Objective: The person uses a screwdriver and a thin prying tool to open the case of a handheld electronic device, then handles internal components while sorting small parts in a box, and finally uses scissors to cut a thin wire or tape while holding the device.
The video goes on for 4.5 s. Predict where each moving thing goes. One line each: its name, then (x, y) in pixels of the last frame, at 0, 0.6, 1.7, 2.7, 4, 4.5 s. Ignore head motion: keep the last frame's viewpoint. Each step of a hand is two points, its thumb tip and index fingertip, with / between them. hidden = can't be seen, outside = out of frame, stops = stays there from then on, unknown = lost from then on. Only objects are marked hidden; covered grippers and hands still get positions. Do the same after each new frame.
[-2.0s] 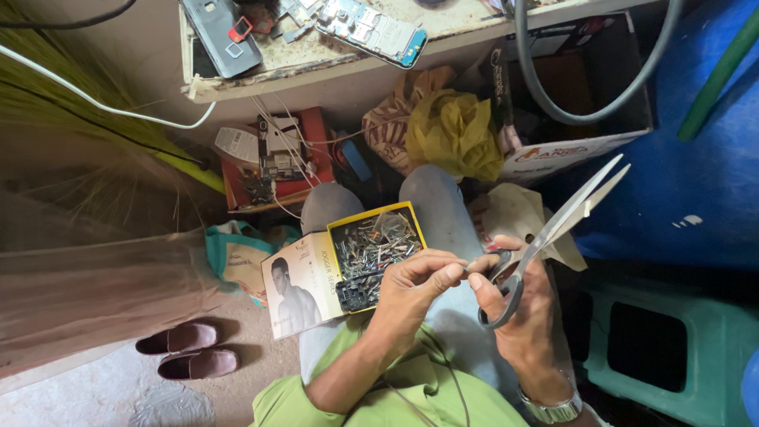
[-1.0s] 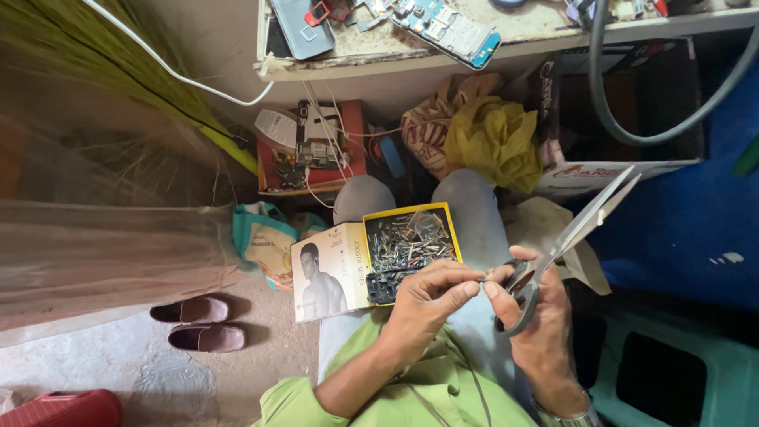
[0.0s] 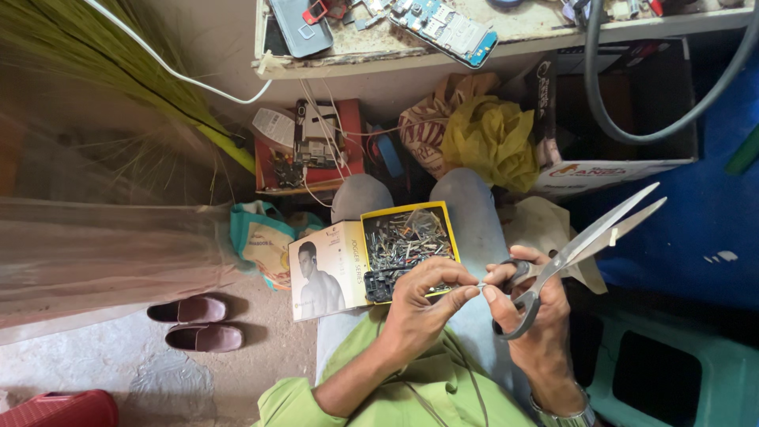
large metal scissors with dark handles: (561, 259) (555, 258) (556, 257) (562, 270) (534, 258) (473, 246)
black phone housing: (382, 285) (382, 285) (382, 285) (382, 285) (418, 278) (424, 283)
left hand: (475, 294)/(471, 286) (472, 293)/(467, 286) (475, 290)/(480, 283) (463, 279)/(467, 278) (411, 276)/(405, 255) (416, 278)/(412, 271)
right hand: (487, 293)/(514, 252) (485, 294)/(510, 255) (487, 291)/(517, 251) (489, 293)/(522, 257) (479, 293)/(495, 258) (447, 279)/(461, 239)

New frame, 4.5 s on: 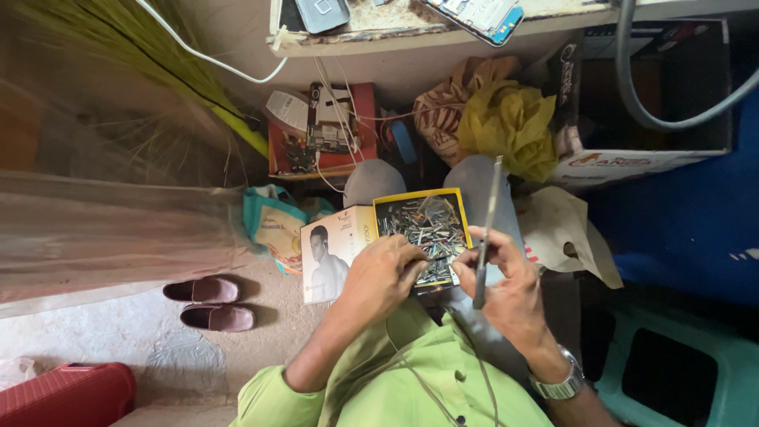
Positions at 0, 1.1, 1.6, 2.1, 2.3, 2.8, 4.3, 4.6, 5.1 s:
large metal scissors with dark handles: (486, 237) (480, 251) (478, 255) (454, 276) (453, 279) (475, 243) (485, 219) (485, 217) (474, 217)
black phone housing: (434, 272) (447, 268) (442, 269) (439, 268) (439, 269) (436, 267) (440, 260) (442, 263) (449, 280)
left hand: (426, 267)/(422, 260) (443, 266)/(446, 255) (445, 268)/(445, 254) (448, 270)/(442, 256) (449, 277)/(441, 263) (442, 270)/(439, 259) (451, 261)/(447, 253) (449, 272)/(451, 261) (448, 275)/(447, 262)
right hand: (457, 270)/(474, 230) (460, 267)/(483, 237) (455, 268)/(482, 237) (459, 271)/(476, 236) (459, 277)/(481, 235) (464, 273)/(487, 215) (459, 263)/(482, 201) (460, 266)/(478, 209) (467, 270)/(467, 212)

